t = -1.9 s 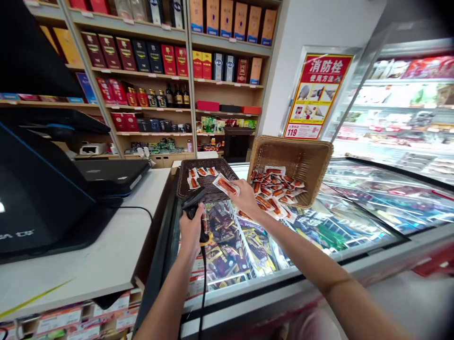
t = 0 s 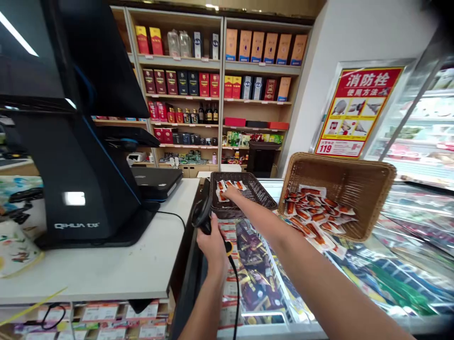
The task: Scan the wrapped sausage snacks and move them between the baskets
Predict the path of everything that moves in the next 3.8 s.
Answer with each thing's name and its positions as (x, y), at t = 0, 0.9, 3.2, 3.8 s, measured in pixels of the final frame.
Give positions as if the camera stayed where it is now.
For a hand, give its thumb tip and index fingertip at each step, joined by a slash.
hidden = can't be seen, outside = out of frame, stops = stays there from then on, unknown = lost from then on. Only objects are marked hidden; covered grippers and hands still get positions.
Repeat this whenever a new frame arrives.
black handheld barcode scanner: hidden (243, 217) (230, 220) (234, 217)
wrapped sausage snack: (223, 195) (280, 212) hidden hidden
wrapped sausage snack: (240, 185) (240, 185) (239, 185) (270, 209)
right hand: (223, 196)/(227, 193) (282, 201)/(278, 204) (238, 189)/(239, 188) (273, 213)/(272, 205)

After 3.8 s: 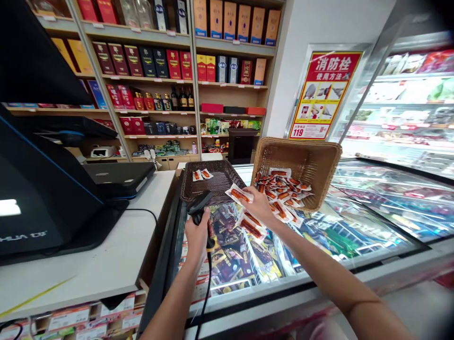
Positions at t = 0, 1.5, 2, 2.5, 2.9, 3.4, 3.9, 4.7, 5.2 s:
black handheld barcode scanner: (199, 208) (200, 205) (186, 206) (192, 210) (193, 206) (222, 209) (227, 212) (189, 208) (188, 211)
wrapped sausage snack: (239, 195) (261, 202) hidden hidden hidden hidden hidden hidden hidden
wrapped sausage snack: (206, 174) (206, 174) (206, 174) (203, 175) (214, 172) (253, 201) (258, 201) (250, 207) hidden
left hand: (211, 206)/(205, 219) (213, 204)/(204, 213) (199, 204)/(195, 218) (200, 209)/(201, 223) (206, 206)/(201, 219) (232, 215)/(223, 225) (237, 219)/(225, 231) (203, 203)/(197, 216) (197, 209)/(199, 222)
right hand: (240, 199)/(240, 191) (263, 207)/(263, 199) (216, 178)/(217, 175) (204, 178)/(206, 175) (218, 177)/(215, 172) (260, 210)/(257, 204) (264, 209)/(261, 203) (246, 207)/(245, 202) (195, 180)/(198, 176)

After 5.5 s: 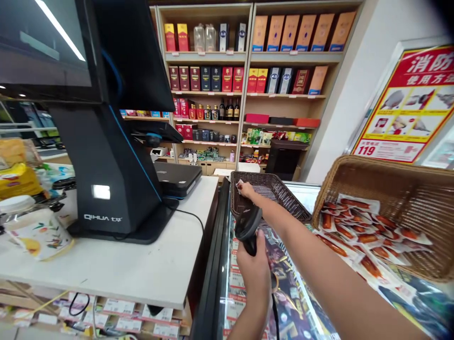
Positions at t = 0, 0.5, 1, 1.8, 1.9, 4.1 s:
black handheld barcode scanner: (248, 229) (261, 225) (302, 243) (313, 249) (313, 249) hidden
wrapped sausage snack: (254, 187) (283, 194) (331, 232) (333, 232) (334, 231) hidden
left hand: (260, 230)/(259, 241) (280, 231)/(268, 243) (322, 261)/(297, 267) (335, 271)/(306, 277) (335, 270)/(306, 277) unknown

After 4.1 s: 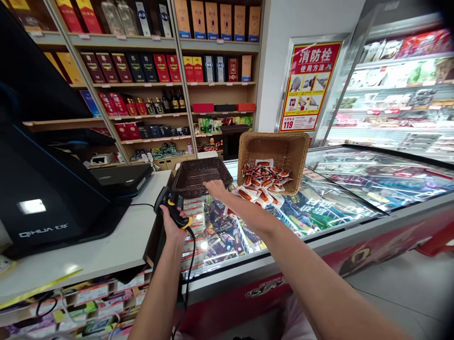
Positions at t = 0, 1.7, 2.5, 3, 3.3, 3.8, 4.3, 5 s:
black handheld barcode scanner: hidden (234, 198) (224, 197) (202, 212) (206, 208) (185, 222) (206, 228) (229, 230)
shallow dark brown basket: (202, 177) (355, 183) stops
wrapped sausage snack: hidden (352, 188) (343, 186) (339, 185) (317, 166) (232, 203) (248, 211) (256, 211)

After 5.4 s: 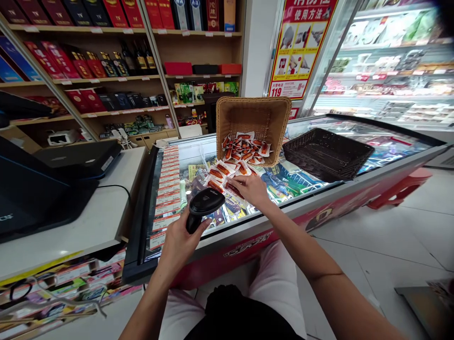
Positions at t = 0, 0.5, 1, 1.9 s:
black handheld barcode scanner: (204, 206) (229, 197) (250, 192) (222, 190)
wrapped sausage snack: (235, 188) (256, 180) (279, 181) (255, 180)
left hand: (209, 218)/(200, 218) (234, 209)/(224, 211) (254, 203)/(244, 202) (227, 200)/(219, 195)
right hand: (229, 179)/(229, 181) (251, 173)/(250, 176) (270, 171)/(268, 176) (252, 172)/(251, 176)

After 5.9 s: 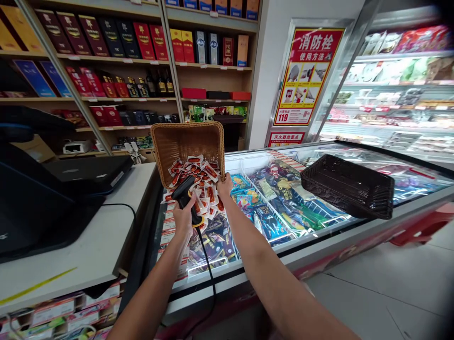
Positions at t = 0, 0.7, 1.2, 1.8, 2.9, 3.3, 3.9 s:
black handheld barcode scanner: (184, 195) (168, 192) (163, 189) (156, 185) (164, 187) stops
shallow dark brown basket: (347, 185) (347, 185) (303, 178) (258, 170) (268, 172) (266, 172) (273, 174)
left hand: (196, 195)/(189, 195) (183, 201)/(171, 202) unknown
right hand: (220, 178)/(220, 177) (277, 173)/(289, 166) (279, 188)/(280, 185) (224, 175)/(229, 167) (243, 183)/(248, 171) (274, 193)/(282, 192) (298, 198)/(296, 196)

